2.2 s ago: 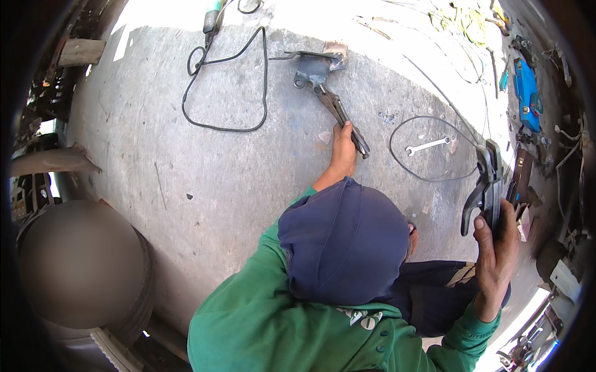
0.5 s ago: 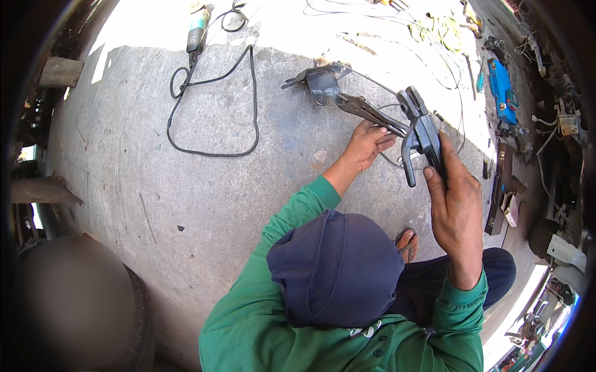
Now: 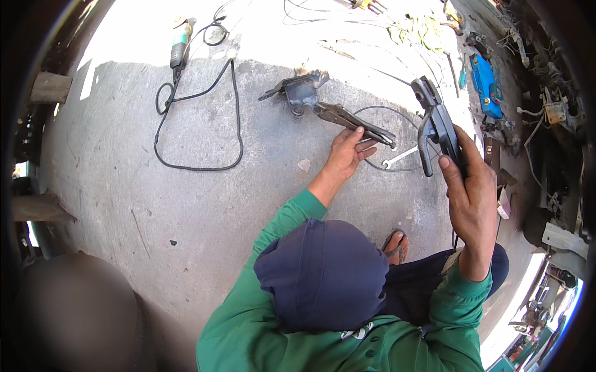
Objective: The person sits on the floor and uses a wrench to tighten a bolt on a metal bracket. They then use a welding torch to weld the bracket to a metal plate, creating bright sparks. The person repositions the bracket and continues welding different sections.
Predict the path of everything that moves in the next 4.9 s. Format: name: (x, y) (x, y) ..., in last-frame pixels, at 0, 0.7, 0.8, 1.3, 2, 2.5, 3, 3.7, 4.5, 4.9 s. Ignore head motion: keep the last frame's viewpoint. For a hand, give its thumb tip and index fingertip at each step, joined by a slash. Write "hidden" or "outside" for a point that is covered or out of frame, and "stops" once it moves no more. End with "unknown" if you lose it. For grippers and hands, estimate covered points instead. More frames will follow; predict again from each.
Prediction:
black welding electrode holder: (440, 126) (552, 170) (546, 171) (545, 219) (548, 228) (548, 222) (536, 167) (459, 163) (400, 145) (398, 142)
locking pliers: (354, 124) (341, 141) (350, 137) (350, 137) (350, 137) (350, 137) (328, 147) (326, 141) (348, 132) (347, 129)
dark metal bracket: (300, 89) (305, 98) (305, 98) (305, 98) (305, 98) (305, 98) (305, 98) (286, 93) (300, 96) (300, 96)
rusty welding ground clamp: (340, 49) (340, 49) (340, 49) (344, 52) (308, 47) stops
left hand: (360, 130)/(365, 131) (359, 146)/(349, 150) (368, 119)/(360, 112) (348, 62)/(350, 39) (308, 28)/(311, 28) (336, 97)/(332, 101) (362, 175)/(349, 166) (359, 156)/(354, 158) (382, 140)/(379, 141) (379, 139)/(381, 142)
right hand: (448, 157)/(456, 132) (550, 188)/(556, 182) (545, 189)/(552, 181) (545, 229)/(553, 224) (544, 239)/(551, 234) (549, 230)/(557, 222) (533, 191)/(541, 170) (466, 201)/(475, 169) (411, 183)/(421, 144) (410, 180)/(419, 142)

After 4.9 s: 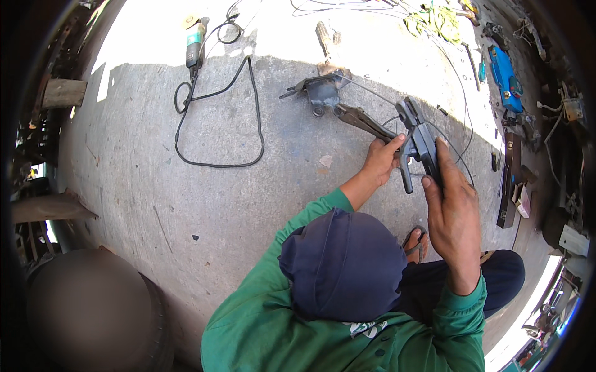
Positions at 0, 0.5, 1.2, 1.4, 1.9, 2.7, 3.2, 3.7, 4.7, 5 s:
right hand: (432, 180)/(441, 141) (433, 179)/(443, 141) (430, 178)/(438, 143) (425, 174)/(433, 139) (426, 175)/(434, 143) (434, 188)/(443, 149) (434, 183)/(442, 148) (428, 178)/(435, 145) (423, 179)/(432, 141) (421, 179)/(427, 142)

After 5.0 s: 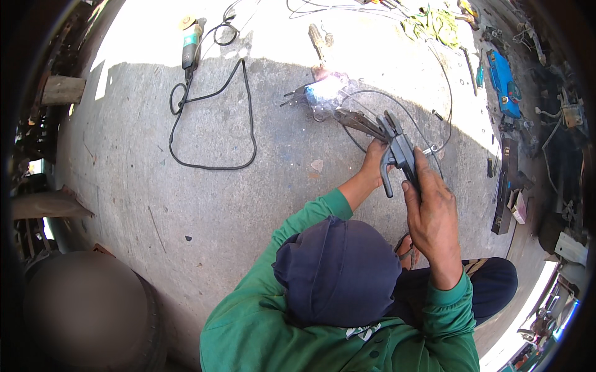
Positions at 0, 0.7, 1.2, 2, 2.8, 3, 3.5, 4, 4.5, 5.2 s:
left hand: (399, 140)/(399, 140) (397, 154)/(400, 139) (399, 151)/(400, 138) (400, 144)/(402, 138) (397, 141)/(402, 139) (388, 137)/(402, 139) stops

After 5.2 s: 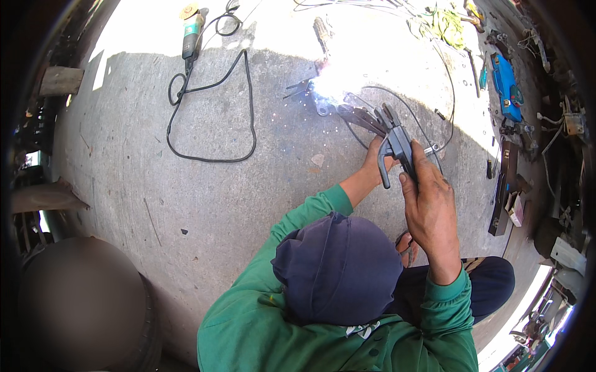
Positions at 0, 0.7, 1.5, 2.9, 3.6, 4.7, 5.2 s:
black welding electrode holder: (398, 142) (395, 141) (395, 141) (390, 144) (389, 139) (395, 131) (392, 129)
left hand: (387, 134)/(403, 137) (392, 135)/(403, 139) (390, 135)/(401, 137) (388, 138)/(399, 140) (398, 140)/(402, 136) (403, 143)/(402, 130) (403, 142)/(404, 131)
right hand: (407, 176)/(416, 144) (407, 175)/(414, 142) (407, 174)/(413, 142) (403, 176)/(410, 143) (402, 171)/(409, 138) (404, 161)/(412, 133) (402, 159)/(411, 131)

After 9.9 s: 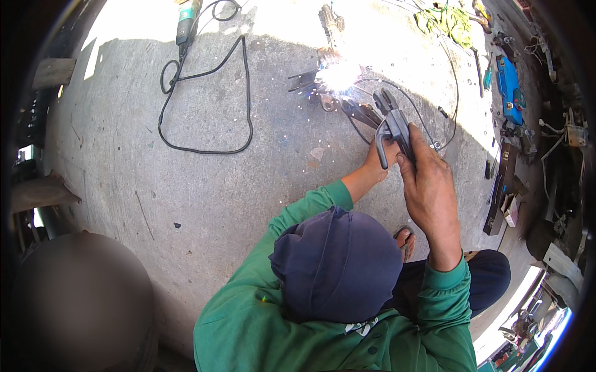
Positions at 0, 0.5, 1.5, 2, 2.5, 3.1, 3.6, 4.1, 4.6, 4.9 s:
black welding electrode holder: (396, 126) (395, 126) (562, 213) (551, 185) (534, 196) (531, 161) (527, 164) stops
locking pliers: (364, 114) (364, 115) (319, 154) (302, 153) (318, 159) (309, 138) (311, 140) (310, 56) (215, 70) (215, 89)
dark metal bracket: (326, 83) (325, 84) (305, 90) (301, 89) (306, 93) (298, 77) (304, 71) (349, 104) (309, 66) (305, 81)
left hand: (406, 138)/(407, 129) (405, 138)/(407, 129) (337, 166)/(335, 169) (319, 163)/(314, 167) (338, 170)/(333, 169) (322, 158)/(304, 116) (318, 165)/(314, 120) (334, 16)/(307, 12) (137, 76)/(170, 69) (147, 97)/(173, 91)
right hand: (404, 156)/(414, 130) (405, 156)/(413, 130) (564, 222)/(562, 216) (548, 193)/(554, 170) (535, 202)/(540, 175) (532, 191)/(541, 174) (525, 190)/(532, 171) (526, 191)/(534, 172) (527, 192)/(537, 175) (526, 196)/(539, 179)

